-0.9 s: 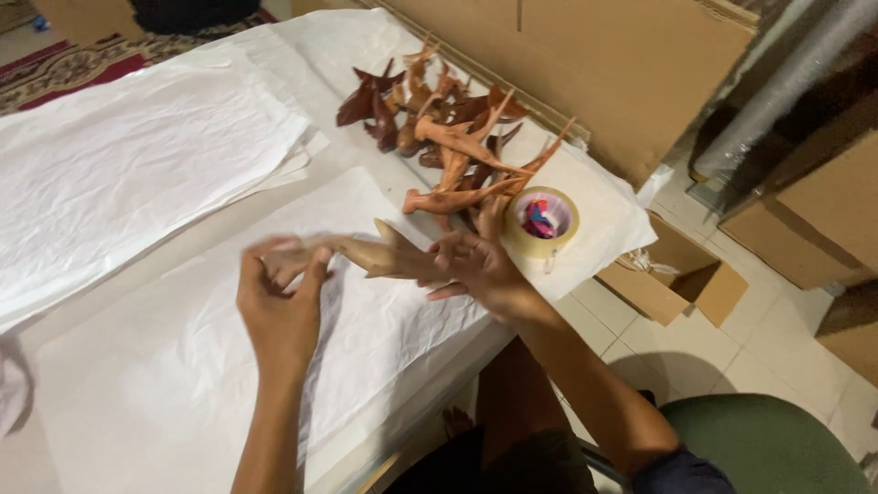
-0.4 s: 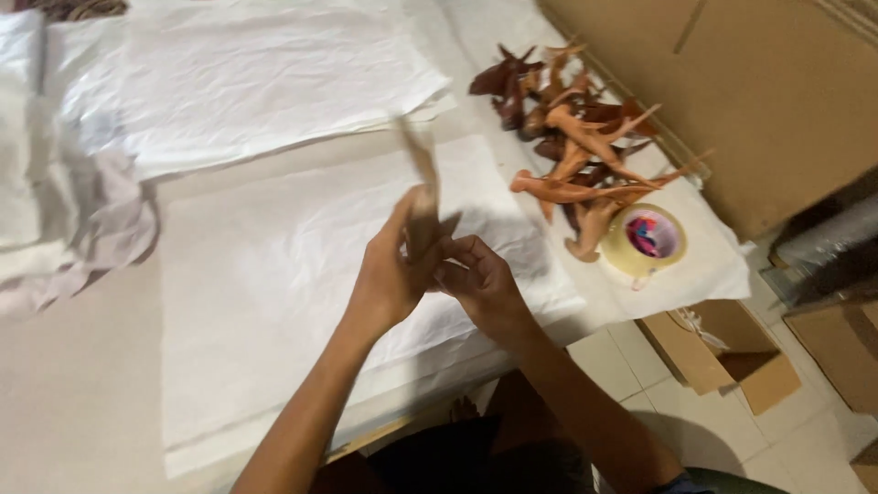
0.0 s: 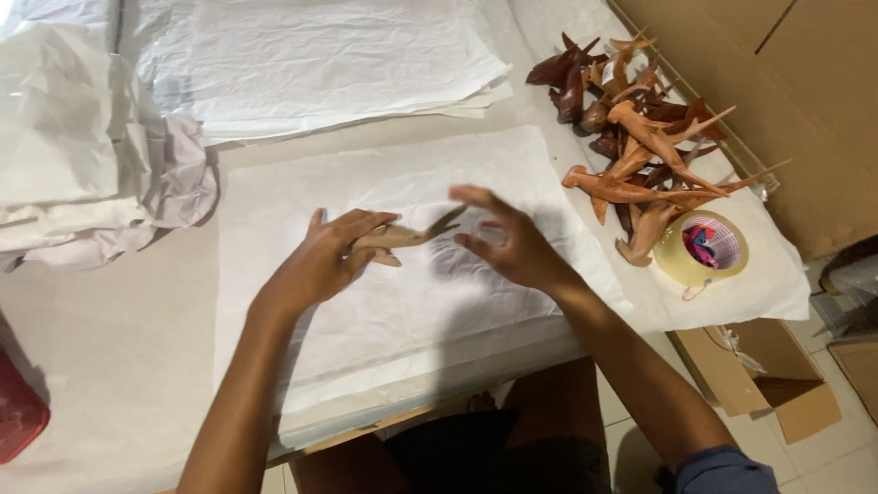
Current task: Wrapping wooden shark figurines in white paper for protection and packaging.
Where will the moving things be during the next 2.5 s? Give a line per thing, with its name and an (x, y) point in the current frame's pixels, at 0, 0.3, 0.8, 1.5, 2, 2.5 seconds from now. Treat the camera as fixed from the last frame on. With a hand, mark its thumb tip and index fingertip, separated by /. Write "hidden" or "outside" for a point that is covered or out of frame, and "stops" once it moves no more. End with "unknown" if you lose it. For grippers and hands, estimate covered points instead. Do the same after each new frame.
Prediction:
left hand: (373, 255)/(395, 216) (373, 259)/(386, 219) (367, 256)/(372, 226) (372, 252)/(375, 220) (380, 282)/(379, 211) (418, 356)/(419, 325)
right hand: (453, 240)/(449, 190) (451, 228)/(436, 214) (475, 212)/(459, 199) (471, 344)/(456, 320) (473, 336)/(459, 316) (478, 332)/(467, 310)

